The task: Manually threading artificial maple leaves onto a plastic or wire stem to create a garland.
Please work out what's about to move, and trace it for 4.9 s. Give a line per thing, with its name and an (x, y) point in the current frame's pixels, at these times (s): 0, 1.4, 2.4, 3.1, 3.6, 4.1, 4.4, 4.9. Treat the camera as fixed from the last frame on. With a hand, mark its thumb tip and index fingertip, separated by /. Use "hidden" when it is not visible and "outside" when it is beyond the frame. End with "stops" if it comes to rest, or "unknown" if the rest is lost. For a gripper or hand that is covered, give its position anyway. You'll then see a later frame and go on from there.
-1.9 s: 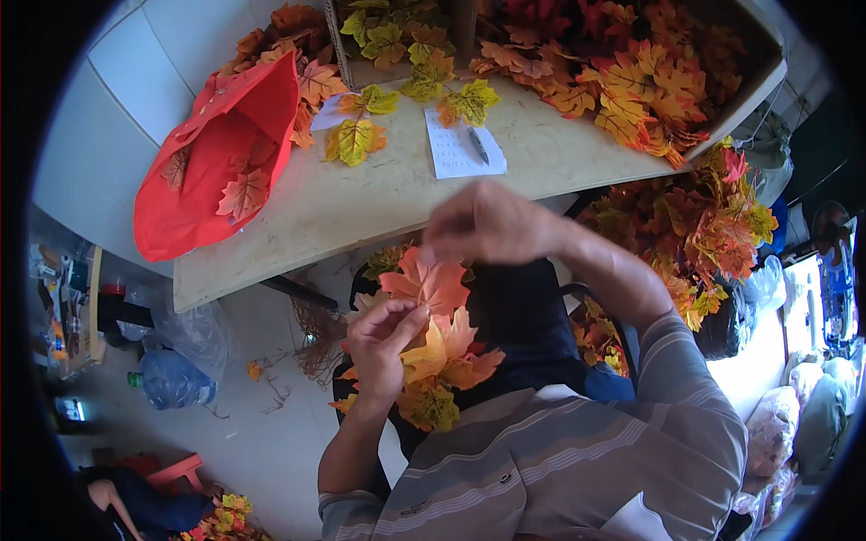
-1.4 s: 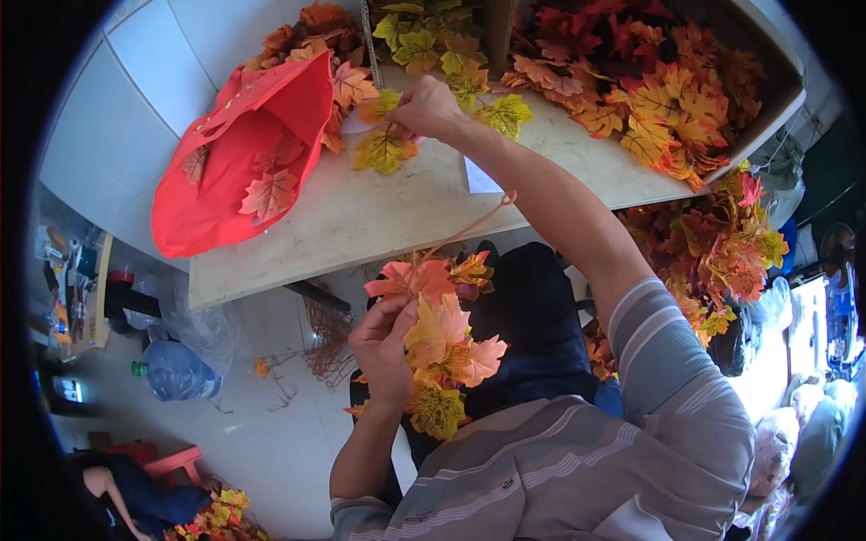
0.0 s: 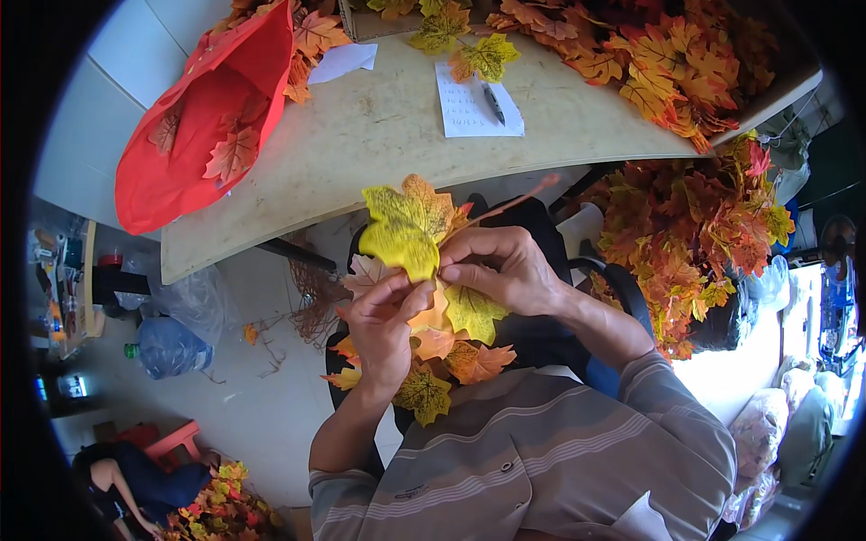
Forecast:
maple leaf garland on a looped stem: (422, 331) (423, 327) (432, 326) (436, 333) (436, 332) (437, 323) (439, 333) (438, 316)
yellow-green maple leaf sprig: (433, 257) (445, 264) (447, 270) (449, 282) (451, 281) (437, 300) (458, 277) (448, 283)
left hand: (426, 287)/(422, 274) (433, 296)/(431, 283) (430, 292)/(432, 278) (453, 309)/(453, 262) (428, 278)/(441, 261) (421, 289)/(424, 274) (422, 287)/(433, 270) (412, 277)/(422, 267)
right hand: (448, 279)/(440, 269) (452, 277)/(452, 278) (455, 286)/(448, 271) (465, 303)/(457, 295) (463, 292)/(458, 285) (460, 310)/(458, 297) (458, 294)/(454, 290) (449, 298)/(444, 290)

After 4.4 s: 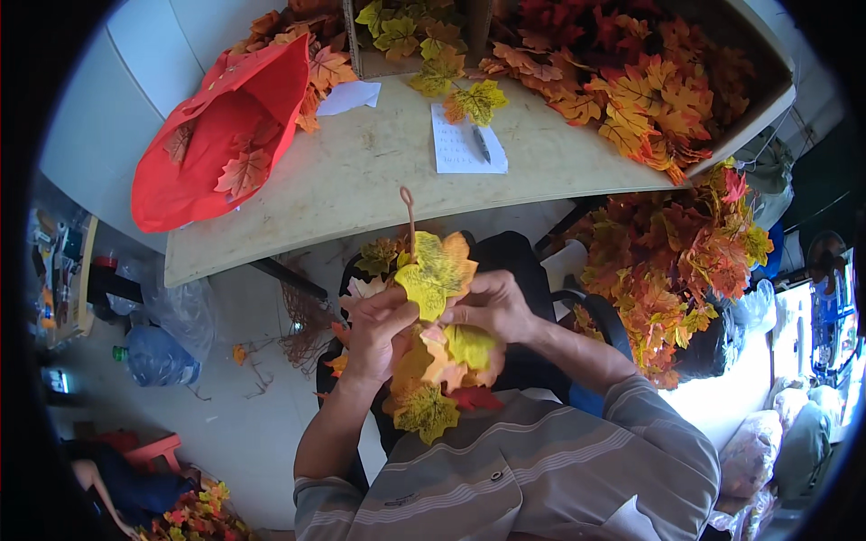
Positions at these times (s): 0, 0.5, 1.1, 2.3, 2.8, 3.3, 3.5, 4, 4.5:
maple leaf garland on a looped stem: (426, 349) (426, 334) (419, 326) (404, 337) stops
yellow-green maple leaf sprig: (445, 298) (436, 304) (438, 282) (432, 275) (436, 275) (436, 274) (433, 275) (430, 277) (406, 276)
light orange maple leaf sprig: hidden hidden hidden hidden hidden (401, 96) (389, 88) (381, 73) (446, 229)
orange maple leaf sprig: hidden hidden hidden (365, 80) (409, 134) (405, 140) (402, 139) (391, 134) (387, 129)
orange maple leaf sprig: hidden hidden hidden hidden (339, 77) (348, 97) (347, 101) (333, 106) (333, 106)
left hand: (412, 305)/(423, 291) (404, 297)/(413, 289) (402, 292)/(412, 287) (411, 279)/(423, 273) (412, 285)/(423, 279) (411, 285)/(422, 279) (409, 284)/(420, 277) (405, 286)/(417, 278) (397, 291)/(404, 284)
right hand: (445, 314)/(442, 311) (437, 317)/(432, 311) (326, 54)/(329, 47) (353, 66)/(356, 62) (395, 104)/(397, 98) (378, 94)/(388, 90) (373, 74)/(381, 78) (374, 76)/(377, 74) (449, 255)/(442, 245)

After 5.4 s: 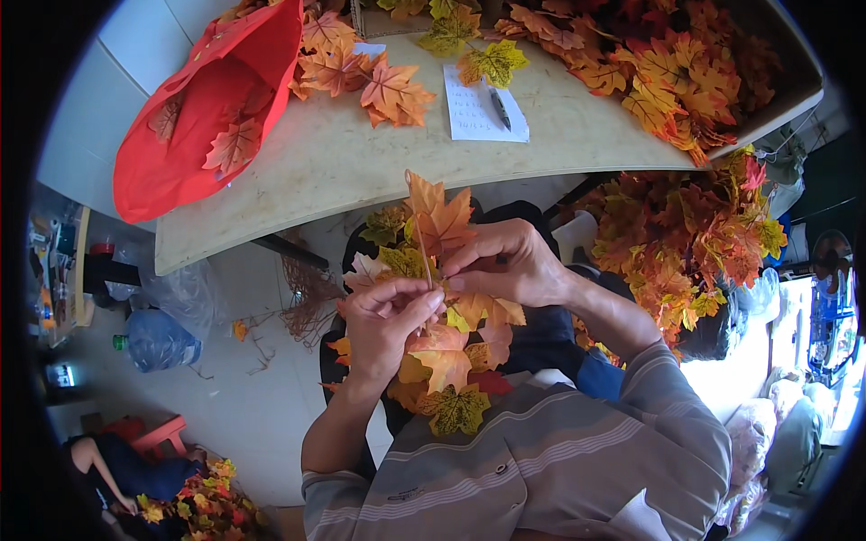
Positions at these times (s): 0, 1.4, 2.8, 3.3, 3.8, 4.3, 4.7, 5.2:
maple leaf garland on a looped stem: (426, 331) (429, 329) (441, 322) (433, 320) (431, 306) (432, 298) (433, 300) (432, 309)
light orange maple leaf sprig: (457, 257) (462, 261) (452, 290) (429, 335) (432, 343) (439, 337) stops
red maple leaf sprig: hidden hidden hidden hidden hidden hidden (626, 28) (654, 13)
left hand: (432, 297)/(431, 287) (443, 300)/(439, 289) (455, 311)/(461, 294) (447, 299)/(441, 282) (431, 289)/(430, 287) (430, 290)/(424, 284) stops
right hand: (457, 285)/(448, 275) (461, 287)/(462, 279) (481, 312)/(477, 295) (476, 334)/(477, 321) (492, 326)/(476, 309) (633, 27)/(633, 16) (631, 28)/(627, 19) (665, 8)/(667, 10)

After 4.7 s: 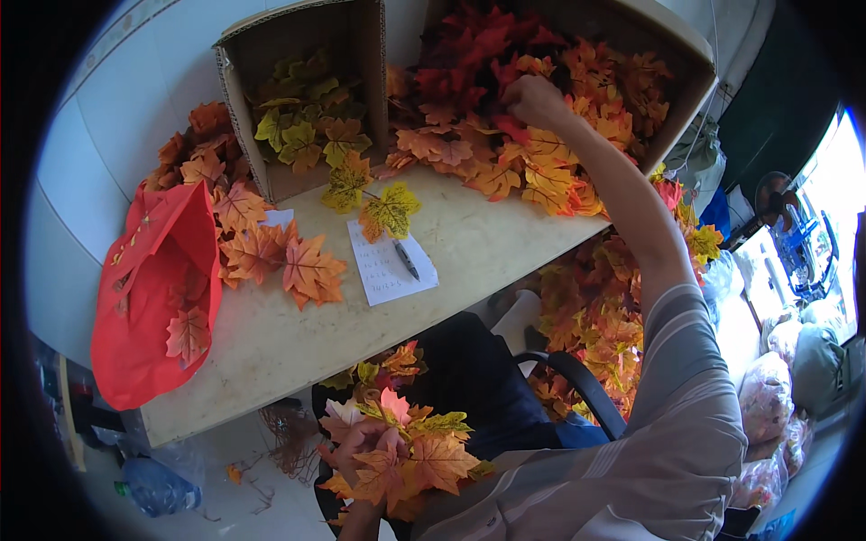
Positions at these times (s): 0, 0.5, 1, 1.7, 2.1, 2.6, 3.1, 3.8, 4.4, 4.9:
maple leaf garland on a looped stem: (398, 440) (399, 448) (399, 465) (400, 453) (403, 456) stops
light orange maple leaf sprig: (411, 468) (413, 469) (422, 475) (405, 462) (416, 465) (391, 467) (397, 469) (379, 461) (418, 469) (419, 464)
red maple leaf sprig: (510, 111) (530, 94) (429, 401) (412, 392) (404, 395) (411, 381) (417, 379) (425, 373) (406, 382) (407, 385)
left hand: (389, 432)/(384, 427) (389, 432)/(384, 428) (394, 441)/(390, 431) (386, 446)/(385, 437) (408, 449)/(402, 440) (381, 449)/(378, 430) (382, 454)/(372, 430) (371, 444)/(363, 429) (393, 444)/(384, 439) (394, 442)/(386, 438)
right hand: (514, 109)/(510, 100) (539, 85)/(541, 84) (452, 417)/(441, 412) (430, 421)/(430, 407) (424, 441)/(412, 430) (429, 422)/(421, 417) (427, 444)/(420, 434) (431, 436)/(422, 429) (418, 439)/(407, 433) (420, 437)/(409, 431)

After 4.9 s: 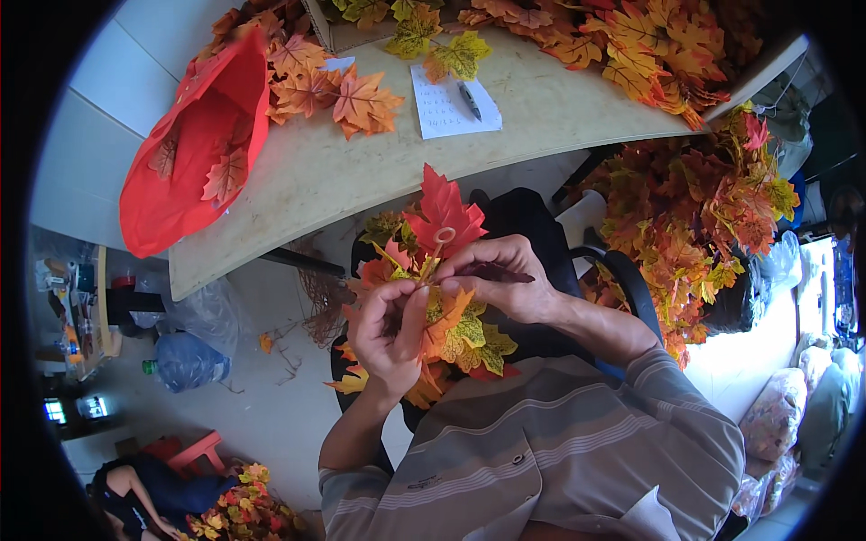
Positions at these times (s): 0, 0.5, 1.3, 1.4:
light orange maple leaf sprig: (442, 325) (450, 313) (451, 295) (452, 296)
red maple leaf sprig: (448, 226) (451, 213) (475, 207) (472, 208)
left hand: (421, 293)/(413, 287) (428, 289)/(425, 288) (436, 299)/(438, 278) (437, 299)/(439, 278)
right hand: (450, 290)/(440, 280) (456, 284)/(446, 274) (472, 271)/(462, 264) (473, 272)/(462, 264)

